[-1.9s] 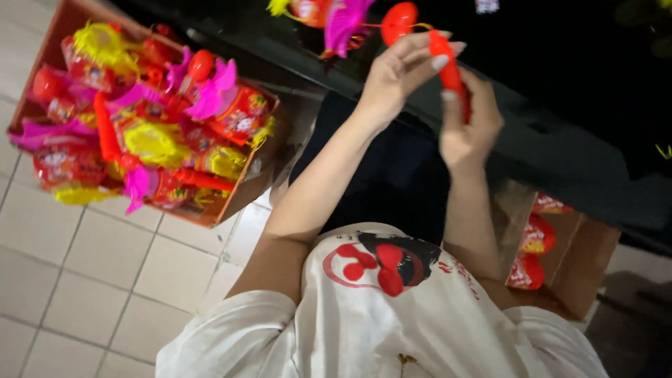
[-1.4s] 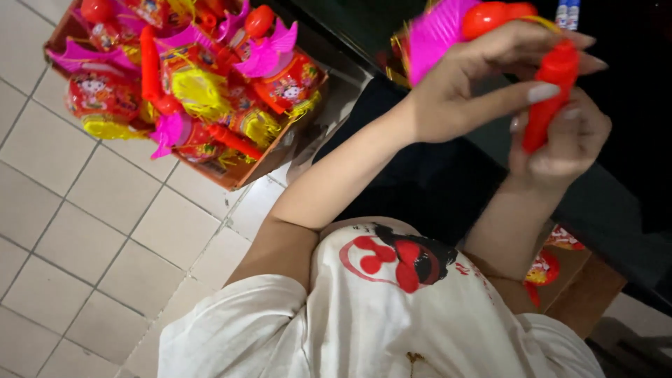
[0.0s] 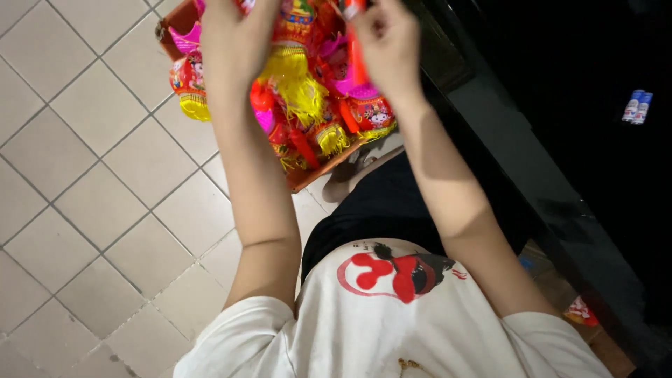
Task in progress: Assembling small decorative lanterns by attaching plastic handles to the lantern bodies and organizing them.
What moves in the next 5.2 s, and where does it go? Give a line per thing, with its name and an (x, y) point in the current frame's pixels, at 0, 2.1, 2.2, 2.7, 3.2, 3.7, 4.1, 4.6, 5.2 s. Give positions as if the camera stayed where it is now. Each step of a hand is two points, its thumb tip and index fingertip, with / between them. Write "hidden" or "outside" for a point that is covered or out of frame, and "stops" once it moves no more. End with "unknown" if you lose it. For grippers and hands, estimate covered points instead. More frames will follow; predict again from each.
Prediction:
red lantern with pink roof and yellow tassel: (294, 19) (260, 27) stops
red lantern with pink roof and yellow tassel: hidden (624, 139) (609, 171) (607, 125) (602, 124) (605, 123) (605, 124) (603, 126) (611, 151)
red plastic handle tube: hidden outside outside (641, 169) (617, 171) (632, 174) (631, 173) (632, 173) (633, 179)
left hand: outside (550, 177)/(622, 67) (543, 192)/(584, 136) (606, 142)/(625, 98) (610, 137)/(625, 99) (608, 139)/(623, 103) (606, 137)/(619, 102) (611, 134)/(618, 109) (576, 171)/(624, 119)
right hand: (355, 17)/(353, 18) outside outside (622, 171)/(630, 152) (641, 165)/(625, 150) (652, 169)/(617, 162) (651, 169)/(615, 163) (649, 170)/(612, 166) (602, 165)/(647, 151)

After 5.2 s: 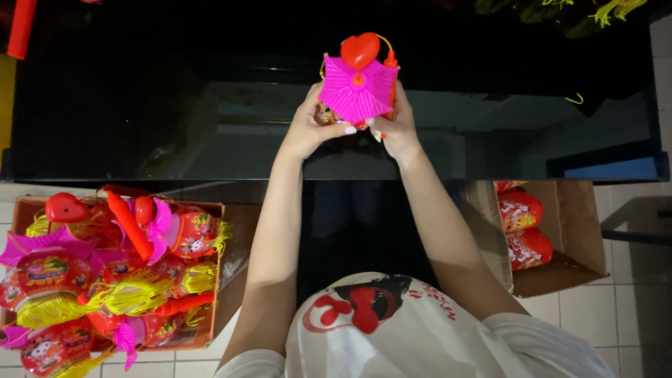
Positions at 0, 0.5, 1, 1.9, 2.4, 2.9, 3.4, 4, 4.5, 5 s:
red lantern with pink roof and yellow tassel: (355, 101) (365, 116) (364, 133) (269, 101) stops
red plastic handle tube: (392, 100) (395, 86) (392, 88) (389, 93) (386, 92) (385, 93) (383, 96) (373, 82) stops
left hand: (355, 131)/(337, 76) (351, 146)/(358, 102) (364, 167)/(358, 129) (374, 86)/(373, 78) (376, 71)/(387, 53) (377, 73)/(387, 58) (375, 74)/(384, 62) (343, 61)/(348, 51) stops
right hand: (363, 113)/(379, 75) (377, 155)/(396, 98) (371, 167)/(383, 117) (388, 80)/(376, 89) (385, 77)/(382, 99) (385, 79)/(378, 100) (382, 82)/(377, 99) (385, 91)/(382, 80) (392, 90)/(392, 73) (396, 89)/(388, 83)

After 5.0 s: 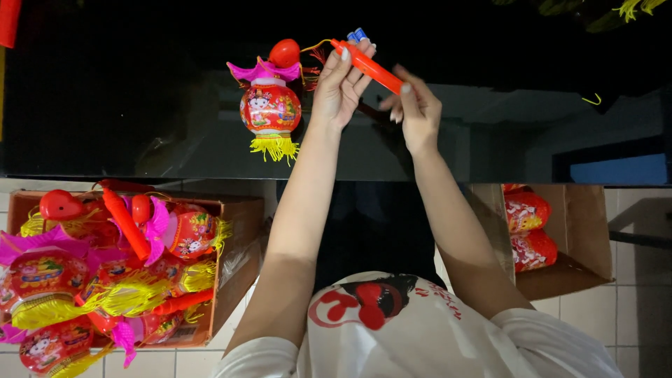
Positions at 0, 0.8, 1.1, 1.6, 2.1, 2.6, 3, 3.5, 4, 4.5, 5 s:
red plastic handle tube: (380, 76) (382, 77) (374, 75) (381, 78) (349, 66) (343, 50) (356, 48) (363, 57) (350, 51) stops
blue and white battery: (364, 38) (364, 38) (364, 38) (364, 38) (364, 38) (364, 38) (384, 30) (386, 29) hidden hidden hidden
blue and white battery: (355, 40) (355, 40) (355, 40) (355, 40) (355, 40) (355, 40) (355, 40) (355, 40) (376, 26) (400, 11) (366, 29)
left hand: (348, 56)/(355, 40) (346, 56)/(352, 42) (343, 55)/(350, 41) (343, 54)/(349, 42) (326, 58)/(346, 57) (329, 37)/(331, 50) (345, 43)/(343, 41) (355, 51)/(352, 40) (341, 42)/(341, 34) stops
right hand: (403, 87)/(395, 80) (388, 91)/(397, 74) (394, 91)/(390, 78) (389, 93)/(392, 75) (357, 104)/(347, 87) (369, 58)/(374, 33) (394, 41)/(390, 29) (392, 23)/(379, 12) (345, 40)/(351, 39) (410, 14)/outside (351, 53)/(367, 10)

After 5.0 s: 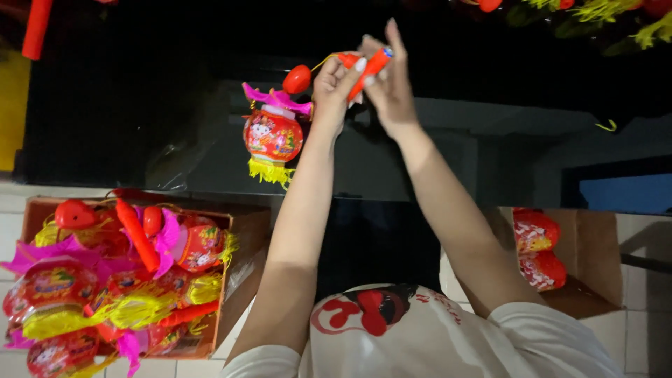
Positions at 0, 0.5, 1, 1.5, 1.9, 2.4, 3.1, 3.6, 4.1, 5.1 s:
red plastic handle tube: (371, 71) (394, 82) (391, 90) (387, 90) (387, 90) (385, 98) (380, 97) (385, 105) stops
left hand: (362, 65)/(361, 58) (360, 59)/(362, 41) (377, 67)/(373, 53) (373, 67)/(373, 55) (374, 71)/(372, 51) (375, 71)/(375, 50) (371, 73)/(369, 57) (375, 78)/(377, 57) stops
right hand: (367, 75)/(385, 34) (392, 83)/(394, 57) (380, 90)/(390, 77) (382, 92)/(387, 73) (376, 97)/(387, 82) (389, 86)/(379, 81) (382, 91)/(377, 85) (388, 84)/(370, 99) (386, 82)/(372, 99) (384, 80)/(377, 102)

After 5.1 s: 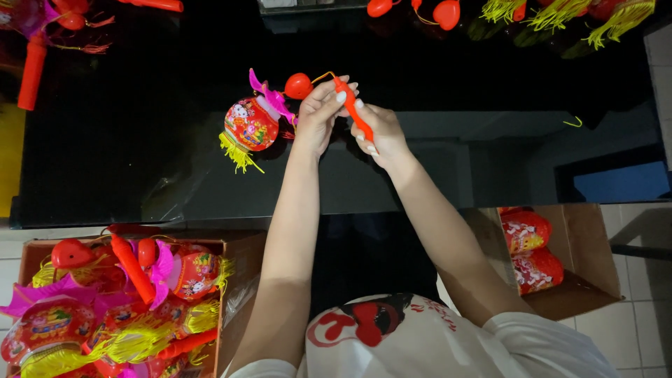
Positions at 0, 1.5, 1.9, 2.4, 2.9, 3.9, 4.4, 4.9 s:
red lantern with pink roof and yellow tassel: (252, 124) (354, 141) (357, 166) (297, 124) (269, 128) stops
red plastic handle tube: (360, 120) hidden (383, 120) (383, 123) (380, 122) (376, 122) (374, 126) (352, 139)
left hand: (346, 95)/(346, 76) (360, 178)/(334, 111) (358, 190)/(339, 134) (309, 125)/(278, 119) (353, 102)/(359, 89) (336, 101)/(342, 91) (333, 100)/(340, 92) (316, 91)/(328, 86)
right hand: (356, 99)/(353, 120) (385, 144)/(388, 123) (397, 167)/(387, 152) (380, 124)/(383, 109) (394, 121)/(385, 122) (388, 127)/(383, 131) (378, 136)/(382, 128) (359, 149)/(355, 145)

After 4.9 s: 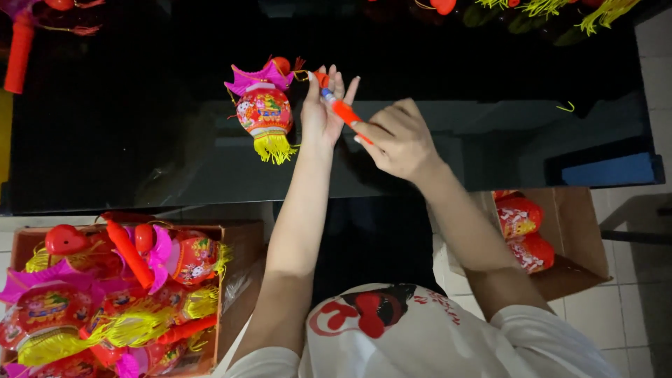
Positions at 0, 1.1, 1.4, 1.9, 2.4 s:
red plastic handle tube: (351, 119) (385, 75) stops
blue and white battery: (330, 98) (340, 105) (349, 99) (356, 107) (355, 109)
left hand: (312, 74)/(324, 70) (324, 83)/(339, 71) (329, 83)/(336, 81) (344, 105)/(326, 107) (327, 115)/(321, 115)
right hand: (357, 129)/(354, 125) (347, 110)/(351, 83) (346, 110)/(355, 84) (347, 114)/(355, 89) (352, 125)/(364, 96)

